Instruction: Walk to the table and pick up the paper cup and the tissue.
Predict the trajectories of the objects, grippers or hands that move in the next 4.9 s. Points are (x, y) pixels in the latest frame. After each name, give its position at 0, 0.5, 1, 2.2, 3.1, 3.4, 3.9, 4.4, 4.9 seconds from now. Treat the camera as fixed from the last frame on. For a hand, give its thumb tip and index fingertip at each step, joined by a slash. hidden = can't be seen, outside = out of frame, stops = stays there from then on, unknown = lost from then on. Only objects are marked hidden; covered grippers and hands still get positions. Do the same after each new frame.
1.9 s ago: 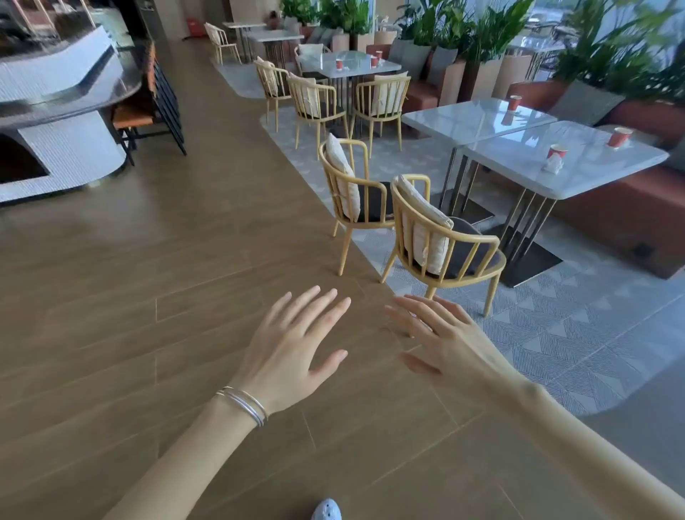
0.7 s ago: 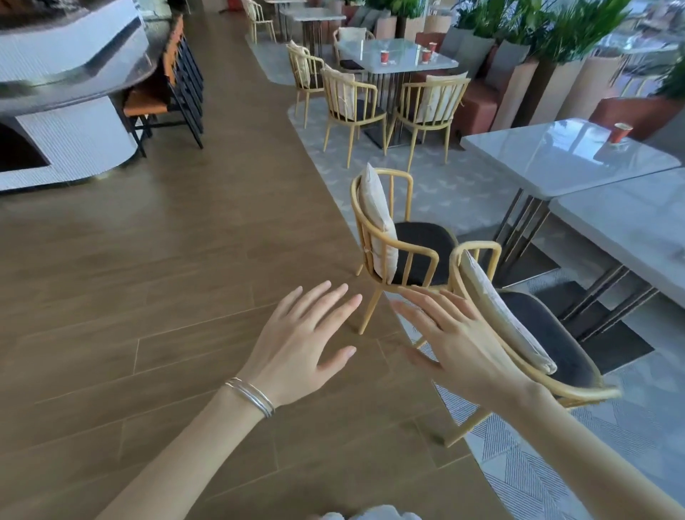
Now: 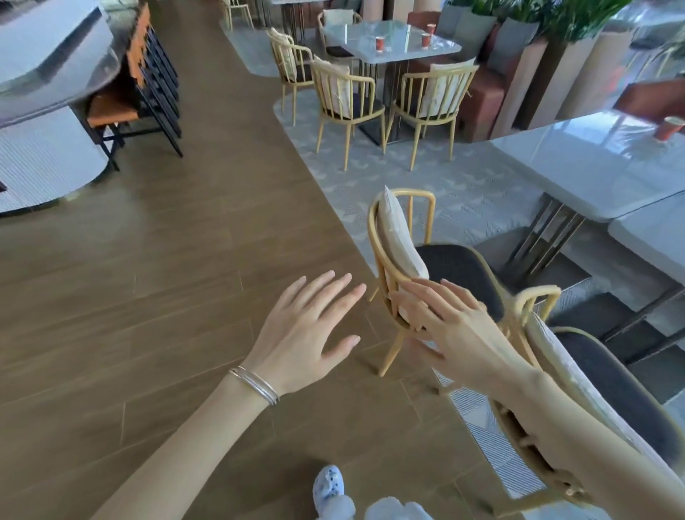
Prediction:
left hand: (356, 333)/(358, 285) (307, 226)/(311, 196) (311, 143)/(315, 123) (324, 64)/(330, 52) (372, 39)/(377, 29) (379, 33)/(383, 26) (384, 22)/(388, 15) (389, 24)/(393, 17) (402, 10)/(404, 4)
right hand: (404, 335)/(394, 293) (341, 229)/(340, 206) (337, 148)/(337, 132) (342, 66)/(347, 56) (384, 39)/(388, 31) (390, 35)/(394, 28) (396, 26)/(399, 21) (401, 23)/(404, 17) (414, 13)/(415, 6)

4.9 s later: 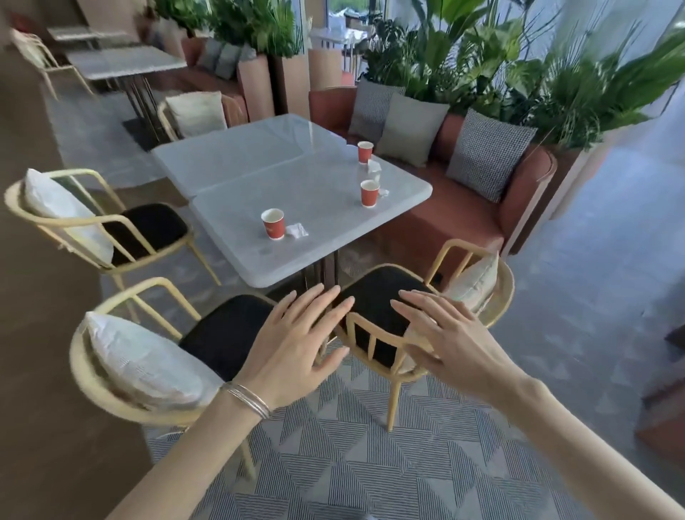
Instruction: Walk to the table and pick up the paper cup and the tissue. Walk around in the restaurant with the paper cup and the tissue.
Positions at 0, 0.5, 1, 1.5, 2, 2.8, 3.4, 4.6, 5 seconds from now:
red paper cup: (274, 223) (274, 223) (274, 223) (274, 223) (274, 223) (274, 223) (285, 216) (446, 249) (531, 271)
crumpled white tissue: (296, 231) (296, 231) (296, 231) (296, 231) (296, 231) (295, 237) (314, 226) (504, 267) (596, 289)
left hand: (345, 344)/(348, 298) (327, 280)/(327, 254) (290, 207)/(293, 187) (276, 205)/(276, 189) (278, 209)/(274, 202) (281, 217)/(273, 207) (290, 215)/(285, 198) (459, 259)/(457, 228) (552, 285)/(547, 248)
right hand: (403, 345)/(395, 300) (369, 281)/(362, 255) (329, 212)/(324, 188) (311, 201)/(307, 187) (306, 205)/(302, 192) (296, 239)/(292, 232) (313, 228)/(310, 222) (496, 267)/(496, 260) (595, 288)/(592, 281)

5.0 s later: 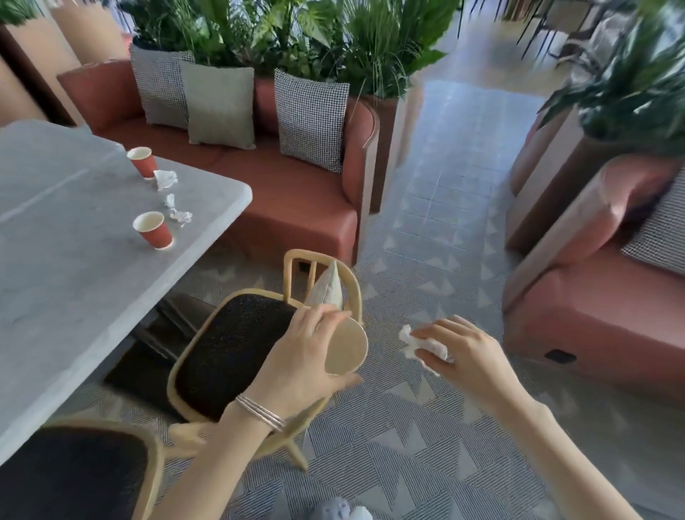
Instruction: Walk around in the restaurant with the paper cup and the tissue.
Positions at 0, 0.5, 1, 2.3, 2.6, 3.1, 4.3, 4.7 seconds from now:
red paper cup: (342, 346) (377, 255) (349, 199) (246, 149) (209, 158) (154, 178) (154, 216) (155, 209)
crumpled white tissue: (421, 346) (435, 252) (393, 180) (272, 121) (238, 130) (180, 154) (180, 213) (161, 198)
twisted white tissue scrap: (181, 217) (181, 217) (181, 217) (181, 217) (181, 217) (181, 217) (184, 220) (166, 205)
left hand: (364, 378)/(349, 311) (399, 272)/(380, 229) (365, 208)/(346, 177) (262, 148)/(233, 134) (225, 156)/(194, 143) (172, 172)/(135, 167) (170, 209)/(133, 212) (172, 202)/(137, 204)
right hand: (417, 352)/(414, 337) (432, 260)/(428, 248) (390, 189)/(385, 179) (272, 126)/(267, 127) (237, 137)/(230, 134) (183, 157)/(178, 160) (189, 214)/(180, 213) (165, 198)/(161, 201)

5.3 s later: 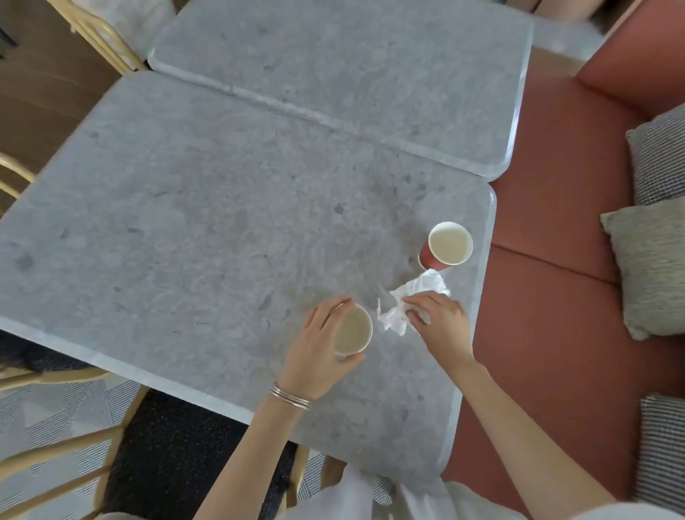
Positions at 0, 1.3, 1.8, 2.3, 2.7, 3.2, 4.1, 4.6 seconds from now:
red paper cup: (350, 328) (456, 225) (418, 261) (363, 268) (342, 288) (309, 326) (381, 271) (382, 279)
red paper cup: (445, 248) (445, 248) (471, 248) (429, 236) (394, 260) (378, 274) (385, 278) hidden
crumpled white tissue: (394, 316) (461, 308) (459, 308) (459, 308) (459, 308) (459, 308) (444, 303) (436, 301)
crumpled white tissue: (422, 286) (449, 293) (451, 299) (451, 299) (451, 299) (451, 299) (440, 298) hidden
left hand: (363, 352)/(352, 300) (480, 242)/(455, 194) (430, 282)/(421, 236) (379, 283)/(361, 241) (360, 305)/(340, 263) (329, 341)/(305, 296) (402, 290)/(378, 239) (401, 298)/(379, 252)
right hand: (413, 313)/(406, 304) (458, 310)/(457, 304) (469, 254)/(477, 225) (438, 257)/(413, 250) (418, 291)/(402, 288) (381, 314)/(363, 308) (436, 308)/(442, 279) (440, 312)/(432, 296)

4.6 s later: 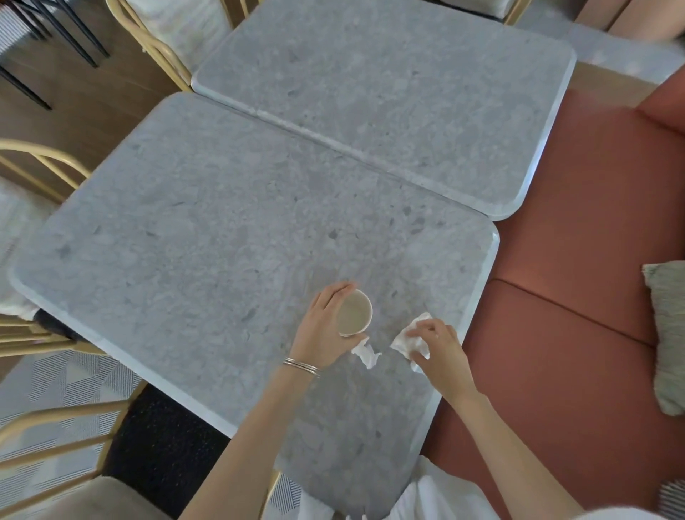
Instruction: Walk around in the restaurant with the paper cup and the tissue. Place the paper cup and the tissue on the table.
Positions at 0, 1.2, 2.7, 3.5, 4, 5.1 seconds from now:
red paper cup: (351, 312) (299, 371) outside hidden hidden hidden
crumpled white tissue: (412, 340) (358, 367) outside outside hidden hidden
left hand: (367, 334)/(353, 285) (313, 395)/(303, 341) outside unknown
right hand: (415, 352)/(409, 334) (363, 386)/(355, 368) outside outside unknown

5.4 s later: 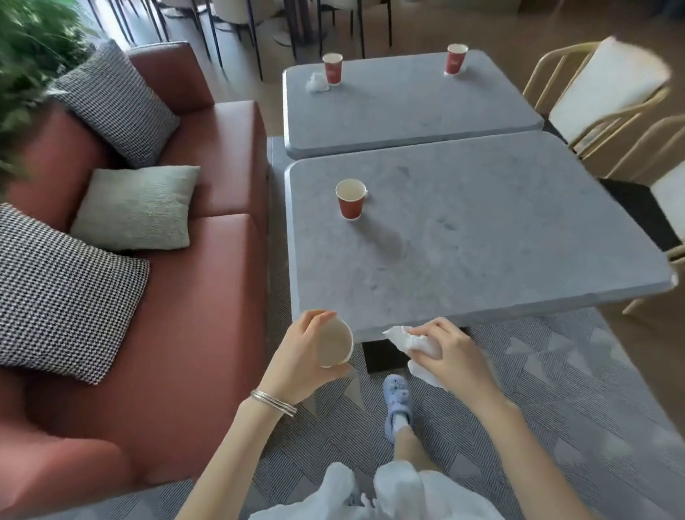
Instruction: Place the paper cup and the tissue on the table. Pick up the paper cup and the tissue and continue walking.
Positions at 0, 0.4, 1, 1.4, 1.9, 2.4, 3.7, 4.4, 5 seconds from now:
red paper cup: (331, 342) (354, 232) (352, 160) (349, 172) (347, 188) (322, 195) (321, 249) (320, 259) (314, 257)
crumpled white tissue: (413, 347) (419, 245) (403, 185) (385, 173) (361, 173) (354, 186) (358, 265) (367, 266) (361, 261)
left hand: (353, 366)/(335, 310) (373, 247)/(351, 209) (368, 171)/(347, 141) (365, 180)/(348, 156) (357, 198)/(344, 174) (331, 205)/(318, 180) (332, 263)/(321, 229) (330, 275)/(322, 240) (319, 275)/(321, 238)
right hand: (409, 351)/(407, 336) (419, 250)/(412, 239) (403, 190)/(399, 181) (383, 176)/(381, 170) (360, 176)/(359, 170) (355, 190)/(346, 176) (359, 266)/(361, 256) (372, 254)/(373, 252) (363, 271)/(362, 262)

